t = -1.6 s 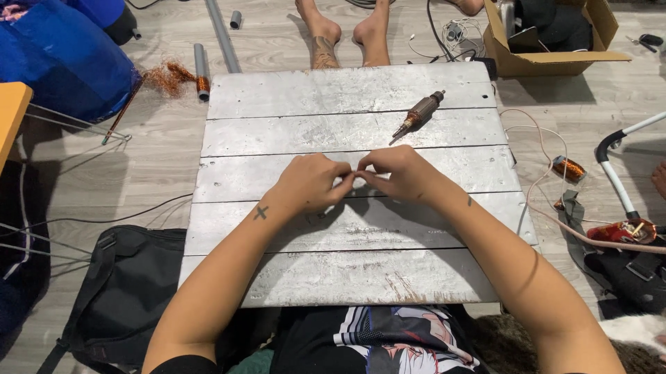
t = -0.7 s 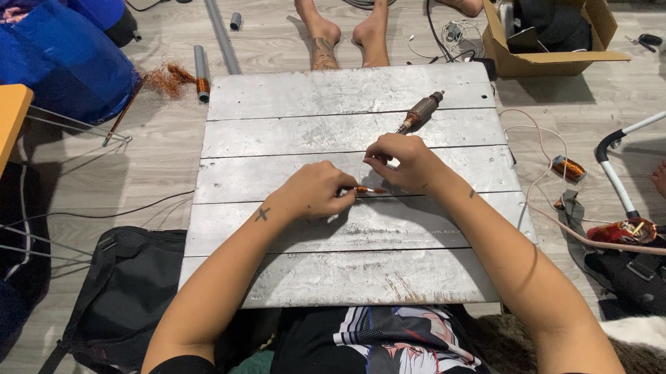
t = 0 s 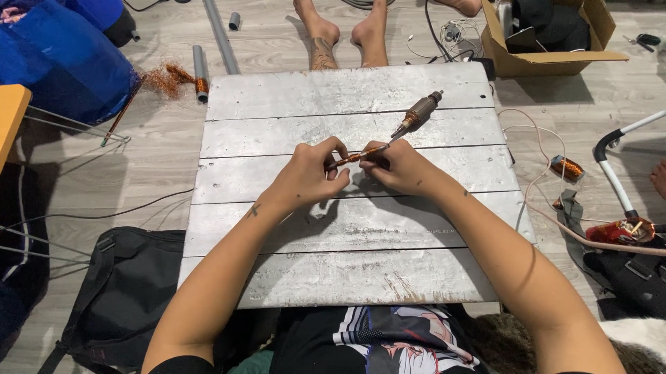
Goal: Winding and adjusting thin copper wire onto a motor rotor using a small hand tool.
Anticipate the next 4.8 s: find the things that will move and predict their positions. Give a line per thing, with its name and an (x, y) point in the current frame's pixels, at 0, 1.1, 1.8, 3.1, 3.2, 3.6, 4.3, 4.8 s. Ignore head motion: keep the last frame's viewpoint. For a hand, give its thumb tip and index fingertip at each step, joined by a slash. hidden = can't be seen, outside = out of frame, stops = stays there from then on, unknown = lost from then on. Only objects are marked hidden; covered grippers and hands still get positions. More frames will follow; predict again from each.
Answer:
thin rod wound with copper wire: (354, 158) (356, 173) (347, 156) (338, 145) (342, 144) (349, 182) (362, 197) (351, 150)
left hand: (346, 174)/(344, 162) (347, 176)/(352, 179) (348, 159)/(345, 168) (337, 150)/(329, 167) (338, 149)/(334, 164) (348, 183)/(343, 197) (356, 199)/(354, 206) (345, 155)/(348, 165)
right hand: (365, 167)/(366, 166) (364, 158)/(361, 156) (359, 165)/(358, 160) (358, 178)/(356, 178) (355, 177)/(355, 177) (362, 169)/(361, 168) (365, 163)/(365, 160) (362, 167)/(367, 170)

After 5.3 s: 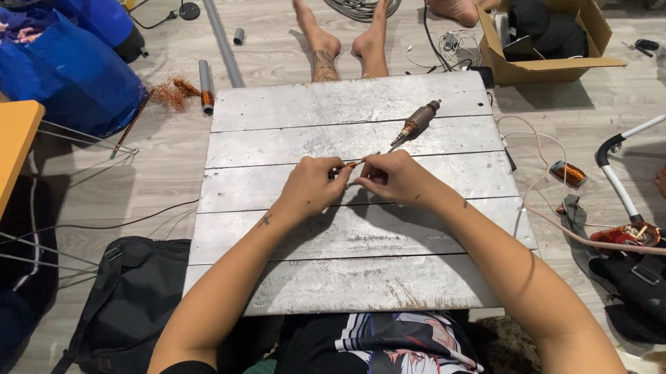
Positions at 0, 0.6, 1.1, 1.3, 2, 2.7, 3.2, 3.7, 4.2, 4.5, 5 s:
thin rod wound with copper wire: (350, 164) (362, 200) (349, 153) (359, 158) (351, 172) (357, 173) (352, 171) (349, 159) (364, 193) (350, 166) (356, 155)
left hand: (351, 169)/(344, 178) (354, 203)/(353, 211) (343, 157)/(336, 177) (353, 163)/(345, 183) (353, 180)/(343, 184) (360, 180)/(349, 183) (353, 179)/(341, 180) (350, 163)/(341, 174) (364, 200)/(351, 201) (353, 174)/(341, 175) (354, 160)/(342, 179)
right hand: (361, 181)/(366, 178) (362, 174)/(364, 171) (362, 176)/(362, 171) (360, 171)/(367, 173) (364, 181)/(365, 178) (365, 176)/(363, 173) (367, 175)/(363, 172) (364, 180)/(365, 175) (370, 167)/(369, 166) (365, 176)/(362, 173) (365, 175)/(364, 177)

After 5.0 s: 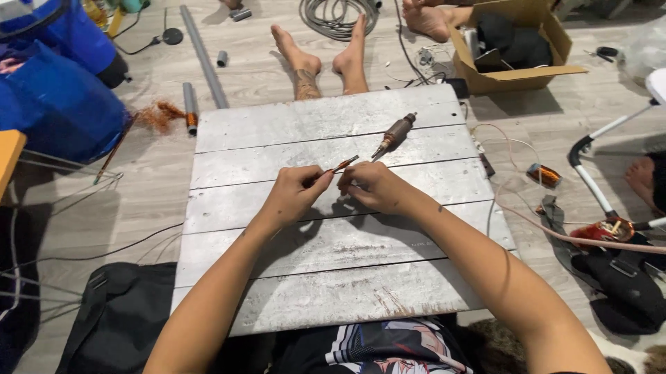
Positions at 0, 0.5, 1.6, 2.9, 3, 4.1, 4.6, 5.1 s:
thin rod wound with copper wire: (335, 169) (338, 200) (340, 201) (342, 193) (344, 202) (344, 210) (336, 169) (347, 209)
left hand: (333, 174)/(323, 193) (343, 207)/(332, 207) (337, 205)/(333, 215) (338, 198)/(334, 208) (341, 206)/(333, 216) (337, 212)/(341, 223) (331, 176)/(324, 196) (348, 212)/(333, 226)

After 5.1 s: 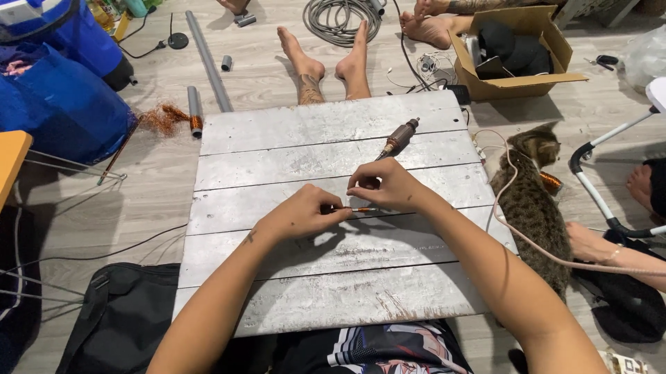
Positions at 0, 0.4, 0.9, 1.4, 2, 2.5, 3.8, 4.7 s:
thin rod wound with copper wire: (348, 209) (332, 186) (335, 170) (338, 200) (333, 183) (328, 174) (345, 209) (338, 180)
left hand: (349, 212)/(334, 226) (339, 190)/(325, 202) (335, 174)/(325, 193) (342, 205)/(328, 207) (334, 188)/(327, 199) (331, 179)/(317, 191) (340, 211)/(333, 222) (331, 182)/(329, 195)

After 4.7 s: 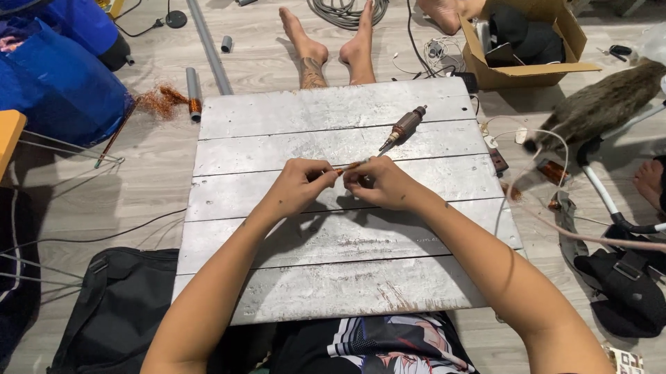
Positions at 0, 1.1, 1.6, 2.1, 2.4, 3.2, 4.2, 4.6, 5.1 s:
thin rod wound with copper wire: (342, 170) (347, 190) (333, 170) (344, 182) (345, 189) (345, 160) (269, 112) (256, 99) (347, 187)
left hand: (335, 172)/(333, 186) (339, 191)/(338, 205) (335, 176)/(323, 184) (342, 186)/(336, 200) (342, 193)/(330, 198) (342, 166)/(325, 190) (265, 118)/(274, 157) (250, 107)/(260, 149) (343, 193)/(320, 211)
right hand: (348, 188)/(348, 186) (351, 185)/(347, 181) (350, 186)/(349, 183) (351, 176)/(349, 174) (352, 185)/(353, 183) (346, 177)/(346, 176) (350, 176)/(337, 180) (365, 167)/(353, 170) (334, 197)/(334, 195)

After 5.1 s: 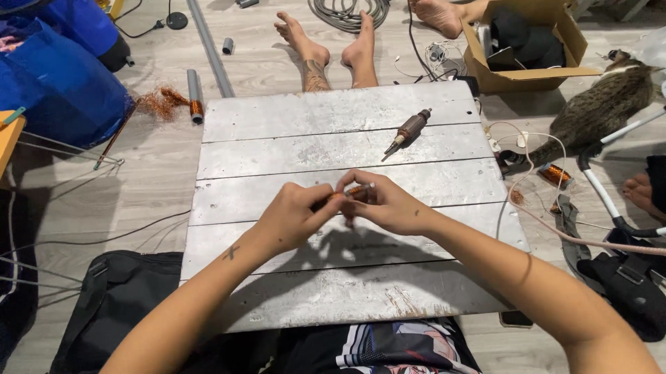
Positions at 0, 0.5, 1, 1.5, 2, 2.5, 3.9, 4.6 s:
thin rod wound with copper wire: (351, 192) (345, 207) (338, 172) (361, 216) (349, 183) (347, 179) (348, 185) (346, 177)
left hand: (346, 198)/(323, 216) (346, 217)/(334, 210) (340, 180)/(337, 186) (367, 223)/(353, 227) (346, 188)/(344, 207) (346, 185)/(335, 211) (348, 190)/(349, 191) (344, 183)/(349, 195)
right hand: (337, 202)/(337, 200) (355, 196)/(355, 196) (352, 191)/(356, 191) (366, 198)/(364, 196) (363, 196)/(363, 193) (358, 200)/(361, 197) (365, 199)/(361, 197) (364, 196)/(361, 195)

